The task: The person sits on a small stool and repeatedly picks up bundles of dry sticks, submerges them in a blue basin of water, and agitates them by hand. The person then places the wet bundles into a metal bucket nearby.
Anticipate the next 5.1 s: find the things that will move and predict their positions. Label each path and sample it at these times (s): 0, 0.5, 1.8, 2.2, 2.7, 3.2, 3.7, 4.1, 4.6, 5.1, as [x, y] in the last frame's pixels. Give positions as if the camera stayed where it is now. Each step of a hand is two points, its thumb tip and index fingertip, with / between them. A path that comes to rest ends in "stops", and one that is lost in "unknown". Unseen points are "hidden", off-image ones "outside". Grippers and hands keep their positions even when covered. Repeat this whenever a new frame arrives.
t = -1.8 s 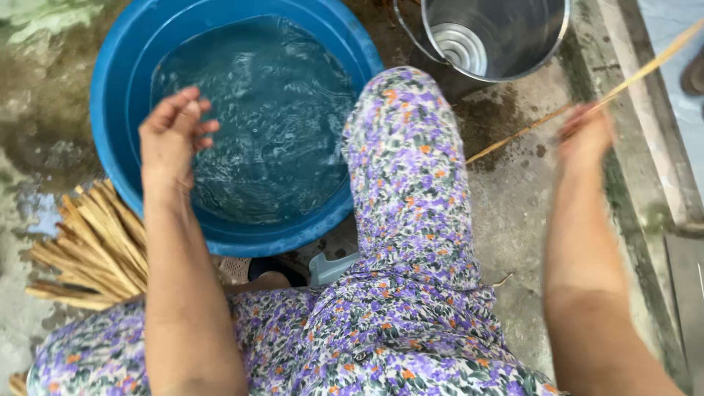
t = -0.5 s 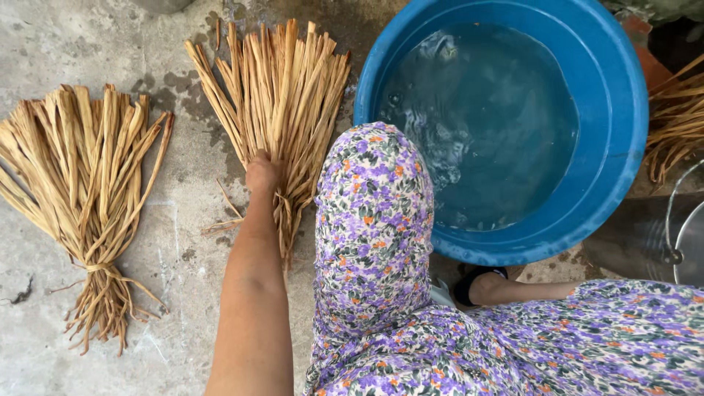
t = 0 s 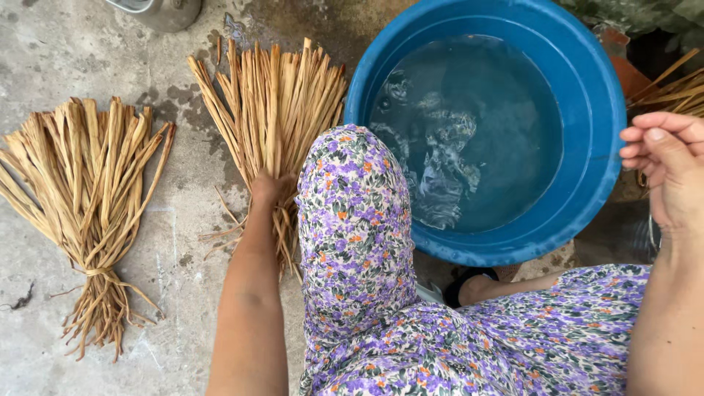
first small bundle of dry stalks: [255, 154] [240, 129] [442, 123] [432, 128] [436, 126] [437, 111] [444, 127] [449, 129] [489, 170] [458, 138]
left hand: [296, 172]/[271, 173] [256, 130]/[260, 136] [428, 119]/[422, 97] [434, 176]/[427, 164] [447, 209]/[441, 199] [430, 183]/[423, 176] [445, 205]/[441, 202] [423, 191]/[421, 193] [448, 228]/[434, 220] [415, 171]/[412, 176]
right hand: [654, 133]/[647, 132] [650, 149]/[641, 142] [521, 171]/[525, 158] [448, 174]/[455, 164] [437, 197]/[435, 200] [464, 181]/[473, 178] [420, 214]/[418, 220] [464, 178]/[467, 178] [483, 142]/[478, 149] [454, 130]/[427, 129]

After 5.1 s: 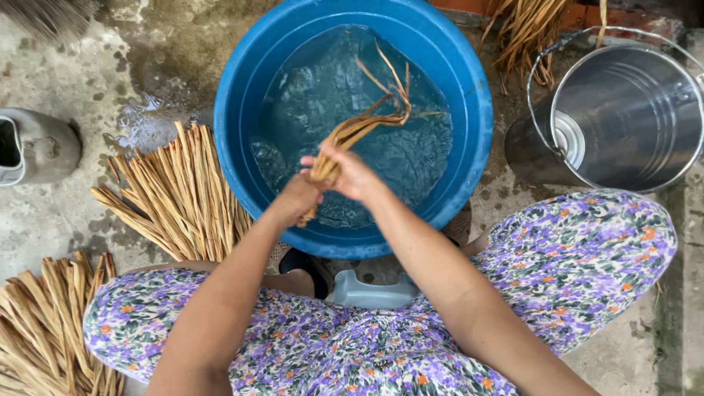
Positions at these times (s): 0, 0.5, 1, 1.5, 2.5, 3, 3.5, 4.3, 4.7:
first small bundle of dry stalks: [350, 132] [373, 156] [350, 128] [403, 168] [339, 126] [384, 157] [313, 108] [337, 118] [377, 144]
left hand: [328, 182]/[330, 187] [332, 209]/[336, 205] [341, 198]/[340, 193] [372, 222]/[370, 234] [298, 166]/[298, 167] [385, 216]/[382, 218] [311, 154]/[317, 160] [316, 167]/[321, 174] [367, 215]/[367, 222]
right hand: [328, 134]/[316, 140] [452, 118]/[431, 131] [324, 142]/[327, 138] [433, 107]/[416, 110] [424, 112]/[415, 123] [373, 121]/[372, 130] [355, 119]/[346, 129] [345, 127]/[327, 146] [373, 122]/[362, 133]

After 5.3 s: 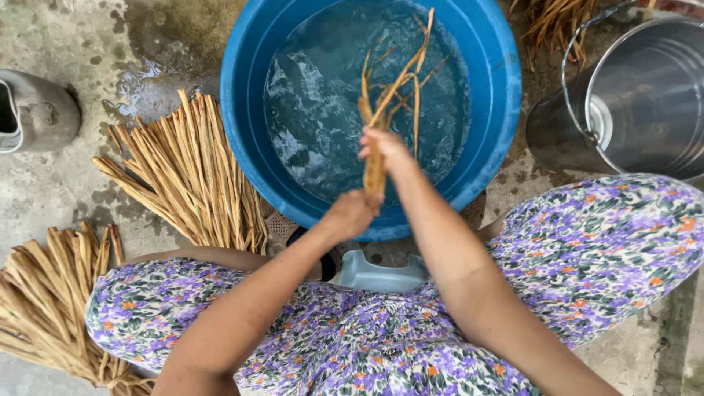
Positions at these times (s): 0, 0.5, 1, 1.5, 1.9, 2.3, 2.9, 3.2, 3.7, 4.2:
first small bundle of dry stalks: [376, 130] [337, 90] [346, 90] [331, 101] [373, 108] [361, 71] [404, 127] [336, 90] [388, 113] [390, 128]
left hand: [377, 198]/[371, 211] [299, 148]/[301, 149] [341, 177]/[334, 183] [381, 175]/[379, 185] [394, 194]/[380, 196] [351, 122]/[343, 110] [365, 180]/[361, 181] [347, 137]/[346, 157] [348, 171]/[348, 178] [392, 213]/[382, 224]
right hand: [354, 114]/[355, 120] [454, 98]/[431, 106] [375, 141]/[380, 136] [346, 141]/[367, 142] [365, 103]/[359, 112] [375, 71]/[343, 91] [469, 70]/[437, 74] [332, 93]/[316, 106] [448, 79]/[411, 92] [376, 106]/[377, 109]

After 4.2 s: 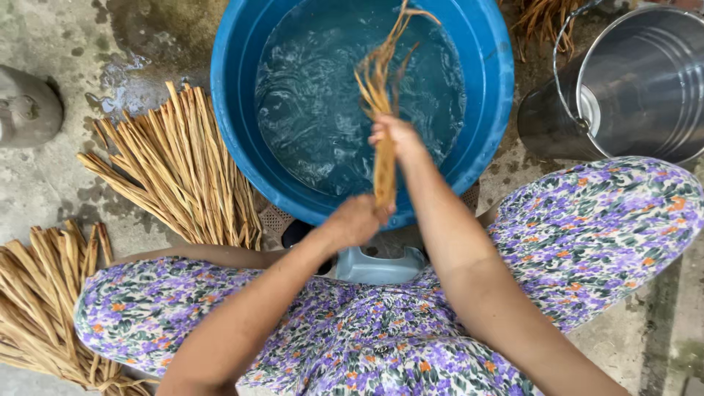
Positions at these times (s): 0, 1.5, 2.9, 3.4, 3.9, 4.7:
first small bundle of dry stalks: [384, 121] [329, 99] [347, 82] [311, 68] [332, 80] [360, 81]
left hand: [386, 206]/[376, 217] [380, 152]/[377, 162] [337, 97]/[357, 113] [326, 69]/[341, 62] [319, 80]/[358, 67] [372, 86]/[384, 84]
right hand: [369, 99]/[370, 102] [343, 131]/[343, 142] [353, 95]/[347, 106] [350, 116]/[349, 136] [344, 110]/[361, 78] [366, 89]/[375, 71]

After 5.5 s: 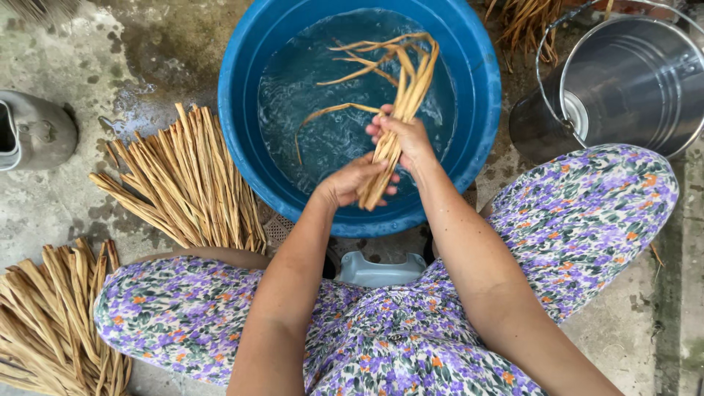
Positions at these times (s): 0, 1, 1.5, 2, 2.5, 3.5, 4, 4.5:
first small bundle of dry stalks: [405, 108] [308, 97] [346, 103] [344, 94] [327, 114] [696, 88] [598, 63] [598, 63]
left hand: [384, 159]/[388, 161] [288, 153]/[284, 144] [362, 174]/[364, 186] [365, 122]/[382, 124] [328, 84]/[328, 90] [392, 2]/outside [96, 136]/[99, 127] [206, 227]/[178, 246]
right hand: [378, 112]/[379, 100] [390, 128]/[410, 122] [353, 166]/[356, 173] [352, 137]/[356, 132] [381, 159]/[375, 147] [607, 165]/[610, 157] [645, 128]/[669, 119] [523, 28]/[521, 7]

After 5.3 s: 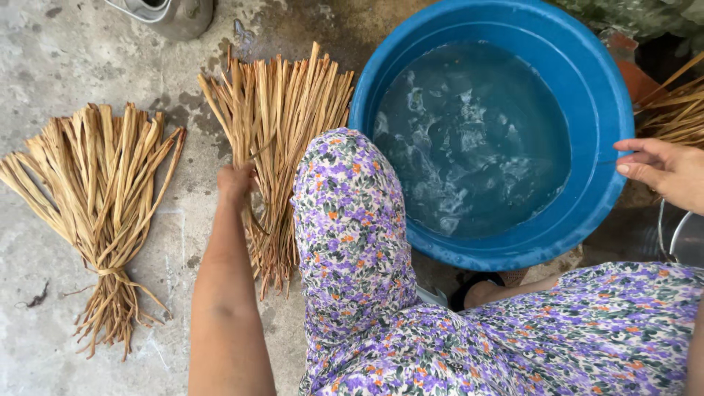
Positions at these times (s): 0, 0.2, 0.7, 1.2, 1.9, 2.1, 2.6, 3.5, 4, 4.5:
second small bundle of dry stalks: [236, 148] [203, 117] [388, 52] [471, 128] [426, 128] [429, 129] [434, 141] [459, 127] [451, 139] [457, 127]
left hand: [250, 157]/[249, 163] [211, 112]/[212, 114] [384, 84]/[361, 54] [475, 87]/[522, 47] [441, 189]/[434, 199] [444, 183]/[440, 184] [454, 207]/[449, 215] [450, 200]/[439, 208] [422, 154]/[422, 150] [407, 164]/[402, 161]
right hand: [623, 168]/[620, 146] [616, 165]/[617, 144] [592, 157]/[666, 75] [463, 160]/[492, 127] [445, 183]/[453, 187] [431, 187]/[431, 187] [429, 202]/[431, 212] [431, 151]/[427, 155] [559, 161]/[518, 150] [438, 118]/[445, 108]

